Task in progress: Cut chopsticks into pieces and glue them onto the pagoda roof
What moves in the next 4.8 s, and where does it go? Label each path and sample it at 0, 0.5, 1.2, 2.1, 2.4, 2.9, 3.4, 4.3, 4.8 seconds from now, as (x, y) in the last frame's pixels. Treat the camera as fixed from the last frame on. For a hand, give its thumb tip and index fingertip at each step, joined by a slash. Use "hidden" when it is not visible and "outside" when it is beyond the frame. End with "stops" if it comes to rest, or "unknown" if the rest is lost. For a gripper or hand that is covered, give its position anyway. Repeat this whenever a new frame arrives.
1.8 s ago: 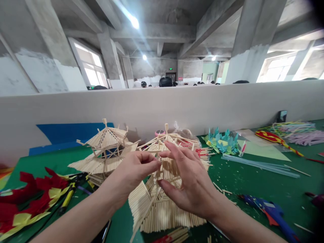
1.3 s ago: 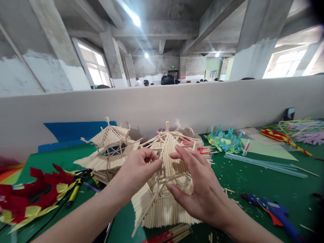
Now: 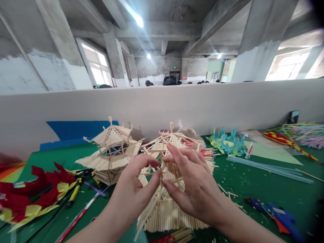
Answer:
left hand: (160, 169)/(160, 168) (154, 178)/(169, 170) (153, 180)/(169, 174) (164, 165)/(164, 169) (163, 165)/(164, 168) (164, 163)/(164, 169) (162, 166)/(164, 165) (163, 183)/(167, 173) (163, 181)/(167, 172)
right hand: (170, 181)/(168, 144) (171, 180)/(168, 144) (171, 180)/(173, 142) (171, 179)/(176, 143) (171, 179)/(175, 144) (171, 178)/(175, 143) (171, 190)/(176, 151) (184, 195)/(189, 165) (173, 181)/(179, 153)

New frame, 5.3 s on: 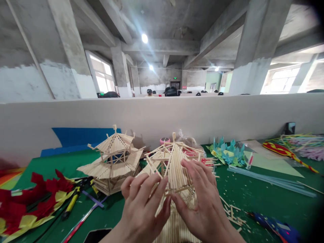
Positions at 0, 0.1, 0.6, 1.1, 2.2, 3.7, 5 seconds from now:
short chopstick piece: hidden (164, 186) (165, 180) stops
left hand: (165, 192)/(169, 180) (161, 189)/(166, 177) (167, 168)/(168, 182) (166, 168)/(168, 179) (168, 175)/(169, 178) (169, 175)/(169, 178) (171, 173)/(171, 176)
right hand: (178, 193)/(184, 164) (178, 194)/(185, 164) (174, 190)/(180, 160) (173, 187)/(179, 159) (174, 187)/(179, 158) (174, 189)/(179, 159) (172, 188)/(172, 157)

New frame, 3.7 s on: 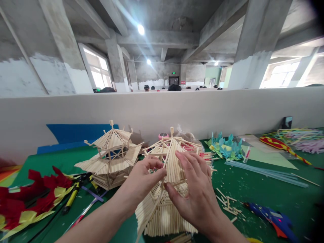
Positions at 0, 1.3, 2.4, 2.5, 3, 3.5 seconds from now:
left hand: (166, 169)/(166, 173) (168, 167)/(168, 171) (168, 168)/(168, 172) (168, 170)/(166, 173) (165, 164)/(167, 166) outside
right hand: (172, 183)/(176, 153) (169, 182)/(169, 151) (174, 189)/(173, 157) (183, 189)/(186, 158) (253, 194)/(257, 181) outside/(254, 228)

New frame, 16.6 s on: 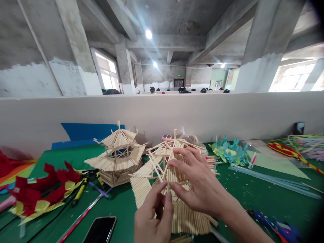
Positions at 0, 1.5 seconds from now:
short chopstick piece: (168, 183) (168, 176)
left hand: (171, 197)/(168, 185) (173, 181)/(170, 191)

